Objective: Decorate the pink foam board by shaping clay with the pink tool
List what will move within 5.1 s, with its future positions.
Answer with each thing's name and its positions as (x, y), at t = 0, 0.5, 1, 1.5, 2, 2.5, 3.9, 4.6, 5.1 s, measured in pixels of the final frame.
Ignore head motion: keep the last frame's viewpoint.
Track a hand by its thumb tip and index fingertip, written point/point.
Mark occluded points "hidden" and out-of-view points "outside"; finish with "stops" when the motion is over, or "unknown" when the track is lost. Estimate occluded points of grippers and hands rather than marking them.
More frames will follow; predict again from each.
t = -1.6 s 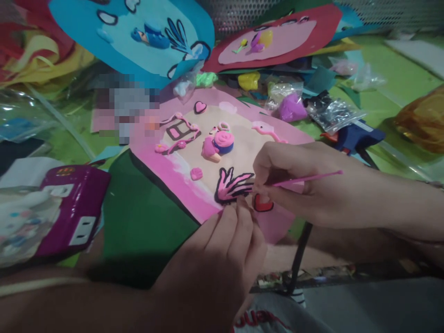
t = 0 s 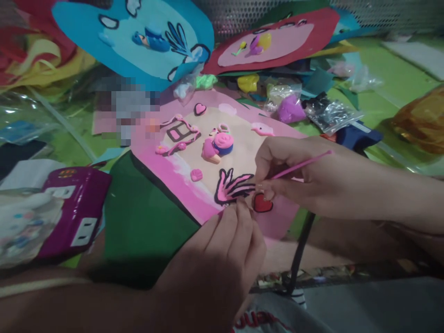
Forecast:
thin pink sculpting tool: (291, 169) (292, 172) (287, 162) (287, 161) (295, 157) (287, 171) (290, 173) (292, 186) (293, 185)
left hand: (246, 251)/(252, 219) (246, 248)/(252, 220) (245, 245)/(253, 220) (244, 246)/(253, 221) (245, 247)/(252, 220) (244, 252)/(251, 217) (263, 277)/(266, 236) (268, 283)/(262, 232) (262, 280)/(263, 235)
right hand: (270, 185)/(264, 185) (267, 185)/(262, 187) (261, 184)/(265, 177) (266, 188)/(264, 183) (269, 187)/(266, 182) (266, 194)/(264, 192) (262, 191)/(257, 191) (254, 202)/(244, 212) (258, 195)/(246, 210)

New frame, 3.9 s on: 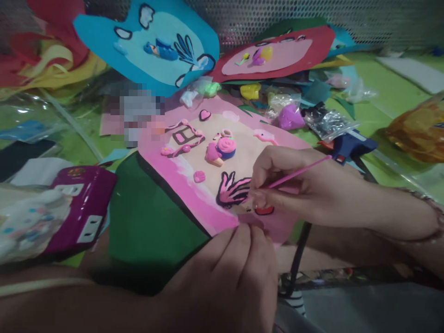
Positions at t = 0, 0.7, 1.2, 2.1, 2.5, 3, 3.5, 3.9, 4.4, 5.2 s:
thin pink sculpting tool: (290, 177) (292, 189) (293, 188) (294, 193) (290, 189) (289, 185) (289, 192) (293, 199) (290, 193) (290, 191)
left hand: (263, 278)/(266, 238) (268, 285)/(262, 234) (263, 281)/(263, 237) (269, 283)/(263, 236) (261, 277)/(261, 239) (265, 287)/(262, 241) (259, 263)/(261, 233) (257, 272)/(258, 237) (256, 275)/(262, 239) (257, 265)/(261, 236)
right hand: (263, 193)/(259, 194) (256, 204)/(246, 213) (260, 197)/(248, 212) (262, 201)/(242, 218) (260, 201)/(241, 217) (260, 198)/(244, 215) (256, 201)/(241, 216) (262, 200)/(243, 216) (258, 200)/(243, 217) (257, 203)/(243, 220)

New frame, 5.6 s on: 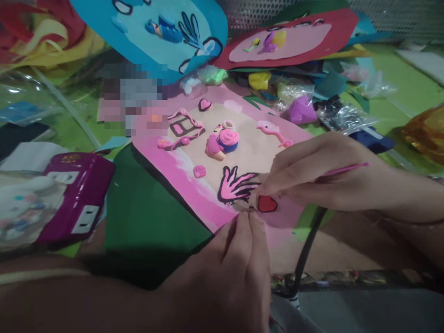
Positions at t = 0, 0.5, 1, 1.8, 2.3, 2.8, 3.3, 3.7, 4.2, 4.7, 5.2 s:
thin pink sculpting tool: (319, 175) (308, 182) (305, 186) (311, 182) (316, 177) (315, 188) (281, 183) (272, 189) (278, 192) (260, 192) (246, 191)
left hand: (259, 267)/(265, 237) (261, 270)/(264, 236) (264, 276)/(265, 239) (265, 274)/(267, 229) (265, 278)/(266, 230) (261, 274)/(267, 233) (264, 284)/(271, 248) (262, 282)/(272, 248) (263, 285)/(274, 249) (257, 288)/(271, 260) (262, 299)/(276, 259)
right hand: (279, 187)/(260, 205) (271, 194)/(252, 210) (272, 197)/(255, 213) (276, 197)/(258, 211) (276, 198)/(261, 210) (285, 190)/(257, 201) (270, 199)/(241, 203) (254, 218)/(223, 206) (266, 210)/(239, 211) (247, 208)/(232, 205) (238, 214)/(223, 202)

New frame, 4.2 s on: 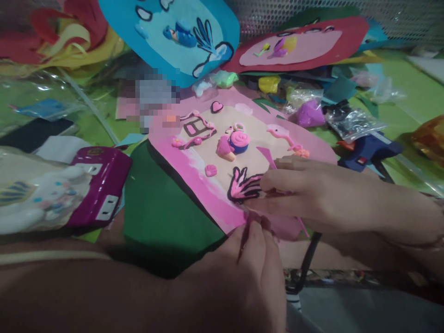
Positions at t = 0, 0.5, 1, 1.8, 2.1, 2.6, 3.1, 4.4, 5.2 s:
thin pink sculpting tool: (286, 190) (270, 189) (256, 188) (263, 185) (261, 185) (320, 212) (334, 182) (299, 178) (307, 193)
pink foam board with clay decorations: (239, 158) (239, 158) (239, 158) (239, 158) (239, 158) (237, 161) (242, 168) stops
left hand: (269, 279)/(280, 245) (263, 281)/(276, 256) (268, 291)/(281, 255) (268, 284)/(279, 243) (265, 279)/(276, 244) (271, 275)/(280, 243) (272, 277)/(275, 262) (272, 315)/(273, 319) (268, 310)/(275, 302)
right hand: (274, 206)/(248, 207) (257, 203)/(242, 201) (248, 208)/(233, 198) (251, 200)/(242, 205) (251, 206)/(240, 204) (305, 218)/(294, 235) (302, 198)/(310, 209) (274, 201)/(268, 206) (276, 200)/(265, 214)

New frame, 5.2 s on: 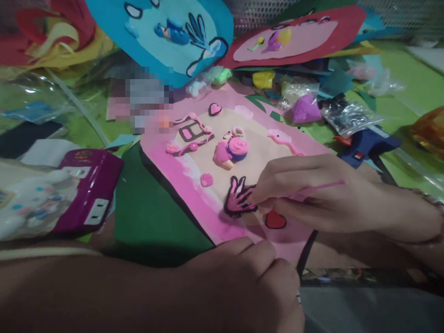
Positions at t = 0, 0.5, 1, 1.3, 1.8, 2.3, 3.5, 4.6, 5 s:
thin pink sculpting tool: (300, 191) (304, 199) (315, 181) (305, 186) (307, 193) (310, 204) (328, 208) (318, 203) (323, 216)
left hand: (262, 313)/(271, 304) (263, 309)/(267, 308) (279, 327)/(280, 321) (282, 317)/(291, 313) (274, 272)/(285, 248) (269, 271)/(277, 248) (264, 268)/(273, 258) (269, 268)/(277, 247) (269, 268)/(276, 243)
right hand: (269, 200)/(257, 215) (271, 198)/(254, 215) (273, 197)/(256, 204) (270, 199)/(253, 208) (273, 198)/(254, 214) (276, 203)/(261, 222) (288, 215)/(294, 235) (283, 198)/(264, 222) (287, 211)/(270, 230)

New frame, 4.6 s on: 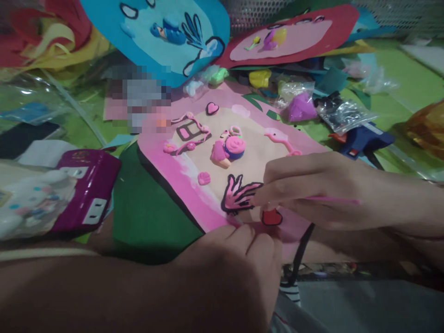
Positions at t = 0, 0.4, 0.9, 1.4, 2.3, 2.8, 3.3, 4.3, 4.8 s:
thin pink sculpting tool: (311, 199) (316, 211) (312, 201) (321, 207) (320, 189) (323, 188) (322, 204) (335, 187) (322, 188)
left hand: (266, 264)/(274, 244) (265, 264)/(273, 240) (266, 264)/(273, 242) (261, 264)/(271, 241) (263, 263)/(268, 251) (265, 264)/(270, 251) (248, 271)/(271, 249) (261, 281)/(269, 255) unknown
right hand: (277, 194)/(260, 219) (280, 207)/(266, 226) (281, 193)/(264, 218) (283, 211)/(288, 231) (282, 194)/(268, 217) (280, 191)/(264, 212) (278, 209)/(277, 227) (285, 192)/(272, 213) (278, 194)/(266, 212)

